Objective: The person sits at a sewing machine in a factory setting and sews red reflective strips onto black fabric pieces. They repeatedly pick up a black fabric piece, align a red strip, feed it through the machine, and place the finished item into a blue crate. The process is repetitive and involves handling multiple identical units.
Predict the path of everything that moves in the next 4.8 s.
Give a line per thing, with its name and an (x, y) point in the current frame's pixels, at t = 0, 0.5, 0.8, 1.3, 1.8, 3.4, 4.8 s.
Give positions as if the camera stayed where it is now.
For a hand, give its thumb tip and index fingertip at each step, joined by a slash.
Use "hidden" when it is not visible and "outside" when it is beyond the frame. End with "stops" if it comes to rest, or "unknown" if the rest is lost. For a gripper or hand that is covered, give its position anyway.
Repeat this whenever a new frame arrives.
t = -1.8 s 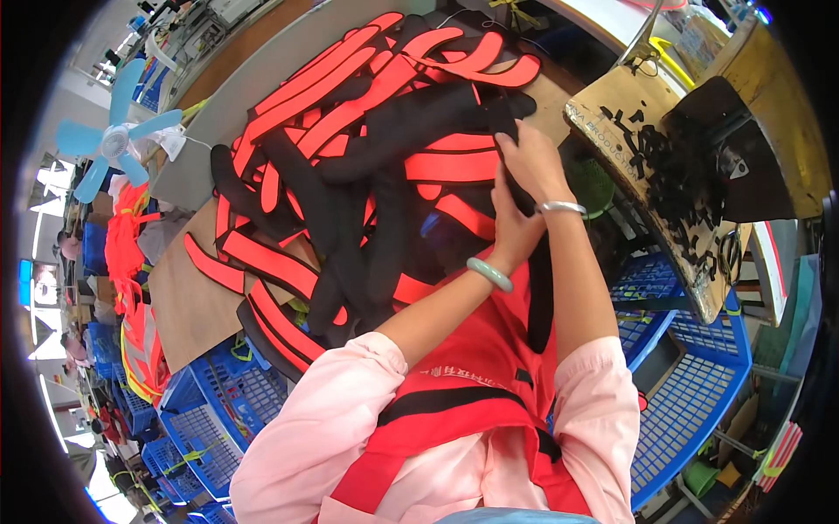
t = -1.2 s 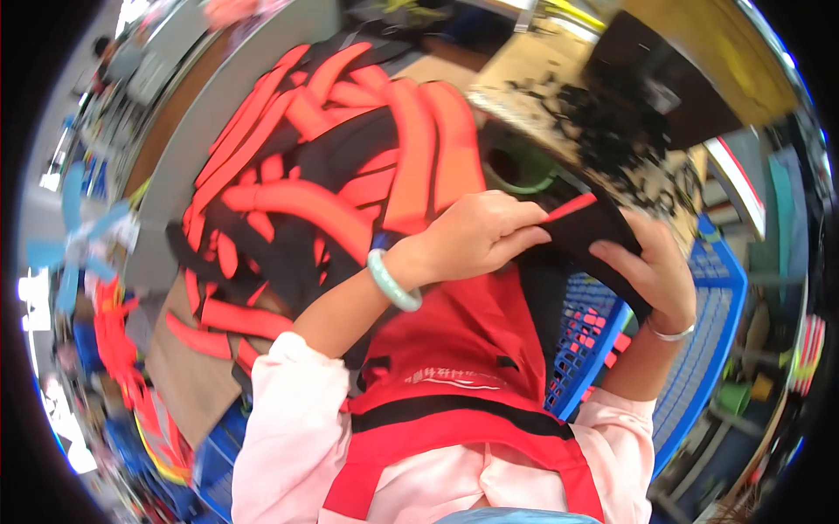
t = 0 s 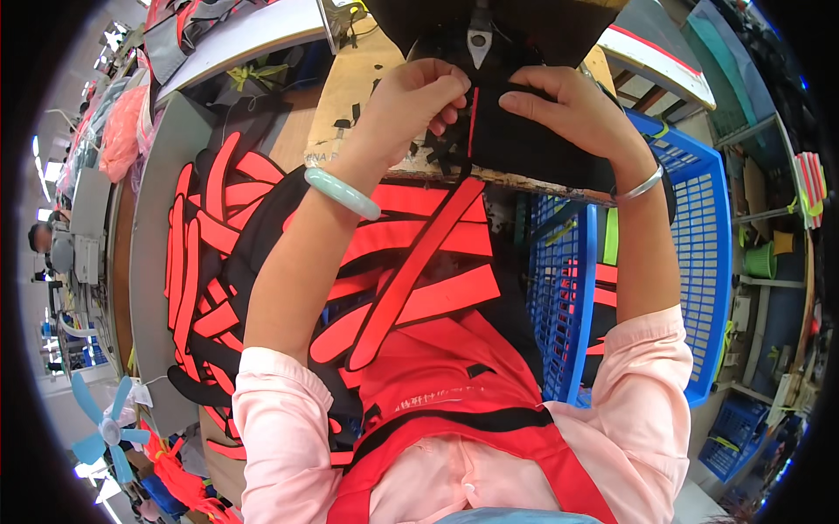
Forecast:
red and black fabric strip: (544, 147) (532, 129) (536, 128) (540, 137) (552, 230) (540, 131) (562, 142)
red and black fabric strip: (417, 269) (417, 269) (417, 269) (430, 200) (458, 243) (389, 122) (394, 131)
left hand: (468, 79)/(465, 86) (463, 64)/(467, 73) (444, 52)/(448, 63) (443, 160)/(440, 153) (456, 197)/(459, 181) (427, 54)/(425, 57) (453, 92)/(444, 82)
right hand: (505, 99)/(518, 96) (507, 82)/(512, 84) (514, 85)/(522, 81) (513, 88)/(522, 80) (514, 173)/(511, 146) (523, 76)/(530, 86) (523, 77)/(495, 88)

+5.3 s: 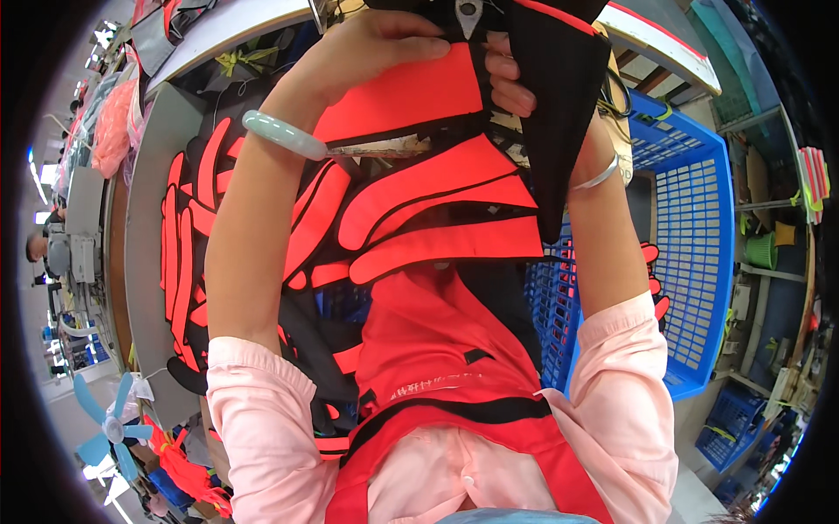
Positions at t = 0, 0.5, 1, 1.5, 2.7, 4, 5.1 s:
red and black fabric strip: (561, 98) (590, 193) (561, 301) (631, 248) (585, 126) (583, 305) (554, 117)
red and black fabric strip: (393, 98) (375, 171) (493, 279) (540, 210) (528, 81) (516, 236) (488, 66)
red and black fabric strip: (413, 181) (413, 181) (413, 181) (378, 241) (363, 128) (464, 193) (464, 193)
left hand: (442, 49)/(436, 47) (432, 97)/(425, 91) (462, 188)/(470, 159) (460, 176)/(462, 169) (417, 41)/(426, 54) (467, 168)/(475, 175) (436, 20)/(444, 34)
right hand: (523, 35)/(505, 51) (556, 116)/(531, 132) (506, 225)/(471, 219) (569, 157)/(583, 152) (561, 45)/(568, 53) (570, 200)/(598, 205) (527, 34)/(546, 59)

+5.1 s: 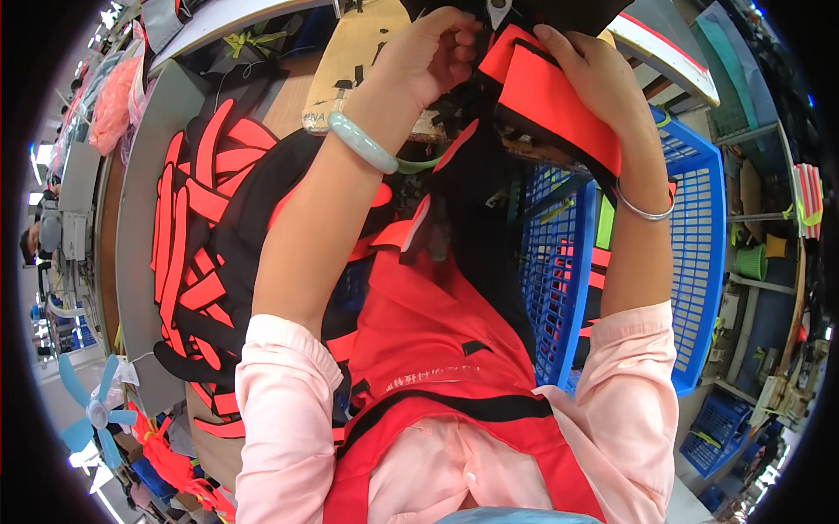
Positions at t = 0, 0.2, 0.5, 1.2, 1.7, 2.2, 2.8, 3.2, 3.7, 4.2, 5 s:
red and black fabric strip: (564, 111) (582, 132) (594, 187) (637, 256) (593, 338) (707, 270) (604, 294) (576, 178) (560, 124) (562, 114) (650, 236)
red and black fabric strip: (505, 59) (531, 74) (552, 134) (620, 221) (592, 294) (693, 218) (536, 275) (501, 153) (483, 97) (484, 83) (616, 196)
red and black fabric strip: (472, 177) (472, 177) (472, 177) (493, 257) (590, 268) (685, 192) (570, 217) (529, 106) (514, 61) (514, 52) (601, 171)
red and black fabric strip: (575, 213) (575, 213) (575, 213) (575, 213) (575, 213) (575, 213) (575, 213) (575, 213) (575, 213) (575, 213) (530, 258)
left hand: (459, 11)/(466, 25) (415, 5)/(430, 31) (463, 295)/(460, 200) (488, 206)/(518, 229) (656, 186)/(650, 192) (682, 173)/(682, 173) (418, 153)/(460, 162) (477, 73)/(476, 87) (464, 26)/(462, 40) (449, 2)/(452, 19) (538, 230)/(549, 196)
right hand: (545, 32)/(559, 57) (576, 50)/(585, 79) (606, 104)/(610, 131) (660, 194)/(645, 202) (630, 281)/(636, 258) (741, 216)/(731, 206) (597, 201)/(614, 206) (550, 91)/(567, 103) (533, 46)/(549, 60) (535, 36)/(548, 45) (668, 159)/(659, 159)

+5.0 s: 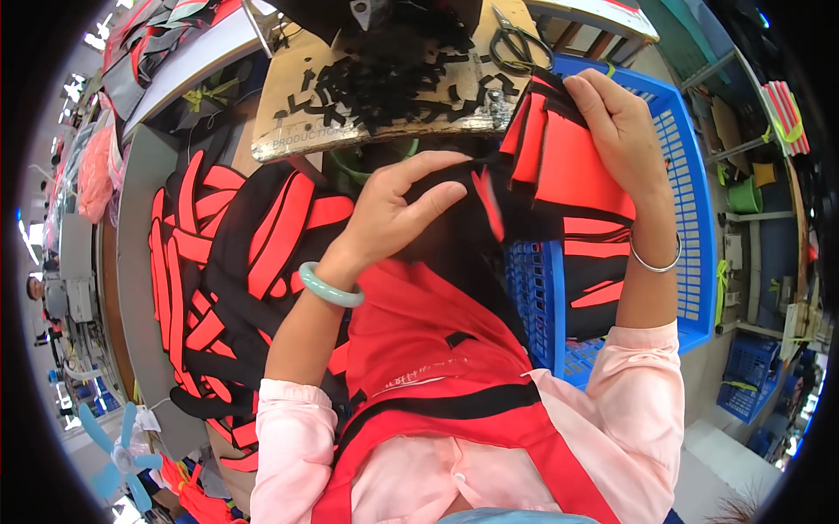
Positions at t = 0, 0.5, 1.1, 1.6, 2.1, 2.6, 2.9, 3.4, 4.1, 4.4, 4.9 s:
red and black fabric strip: (581, 170) (504, 268) (489, 230) (463, 113) (459, 83) (461, 67) (604, 193) (617, 318) (626, 270) stops
red and black fabric strip: (531, 141) (450, 259) (436, 214) (411, 112) (410, 85) (413, 63) (559, 176) (613, 297) hidden hidden hidden
red and black fabric strip: (515, 124) (456, 169) (455, 170) (396, 88) (393, 69) (398, 46) (549, 156) (609, 289) hidden hidden hidden
red and black fabric strip: (439, 216) (359, 241) (320, 211) (299, 125) (308, 91) (298, 72) (284, 179) (306, 215) (355, 196) (319, 149) (325, 108)
red and black fabric strip: hidden hidden hidden (405, 155) (405, 155) (405, 155) (404, 174) (455, 217) (458, 203) (412, 198) (404, 158)
left hand: (456, 194)/(461, 160) (399, 182)/(400, 161) (373, 148)/(377, 140) (338, 64)/(336, 76) (339, 43)/(341, 52) (320, 27)/(323, 32) (268, 127)/(273, 115) (280, 161)/(291, 155) (396, 133)/(391, 125) (368, 93)/(365, 87) (367, 59)/(365, 59)
right hand: (569, 85)/(568, 93) (478, 188)/(477, 156) (475, 147)/(475, 143) (442, 43)/(468, 59) (438, 26)/(463, 41) (451, 8)/(475, 23) (591, 129)/(599, 141) (588, 308)/(592, 309) (425, 111)/(421, 90) (398, 76)/(402, 78) (398, 41)/(394, 54)

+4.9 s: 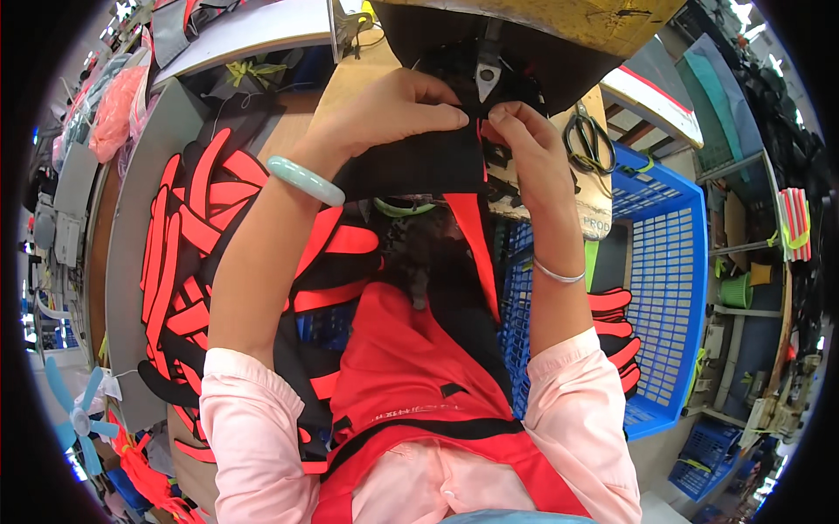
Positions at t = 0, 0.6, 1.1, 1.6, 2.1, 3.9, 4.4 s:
red and black fabric strip: (406, 164) (409, 149) (377, 217) (389, 349) (350, 190) (363, 195) (369, 150)
red and black fabric strip: (478, 249) (474, 234) (431, 262) (513, 349) (567, 204) (567, 250) (540, 197)
left hand: (462, 121)/(453, 114) (461, 101)/(454, 95) (408, 176)/(409, 164) (431, 327)/(430, 320) (423, 131)/(403, 132) (455, 175)/(438, 164) (448, 112)/(433, 105)
right hand: (496, 112)/(485, 121) (505, 100)/(488, 101) (452, 258)/(450, 230) (494, 318)/(500, 304) (519, 157)/(525, 151) (509, 176)/(495, 190) (518, 124)/(506, 137)

